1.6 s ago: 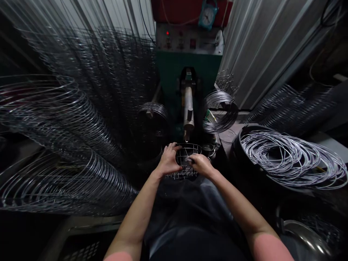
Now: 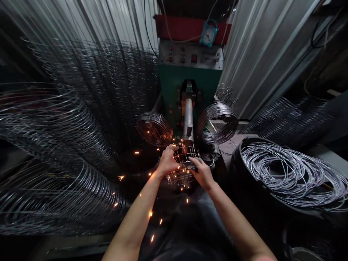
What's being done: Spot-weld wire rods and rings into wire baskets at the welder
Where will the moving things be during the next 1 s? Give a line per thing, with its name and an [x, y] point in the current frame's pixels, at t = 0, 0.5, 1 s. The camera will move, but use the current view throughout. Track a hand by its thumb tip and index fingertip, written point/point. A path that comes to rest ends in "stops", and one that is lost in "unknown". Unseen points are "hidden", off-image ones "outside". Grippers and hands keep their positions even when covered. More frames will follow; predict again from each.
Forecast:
small wire basket: [183, 165] [182, 158] [184, 157]
left hand: [182, 164]/[179, 148] [181, 157]/[176, 142] [181, 157]/[175, 143]
right hand: [191, 167]/[188, 159] [203, 194]/[200, 195] [207, 216]/[205, 219]

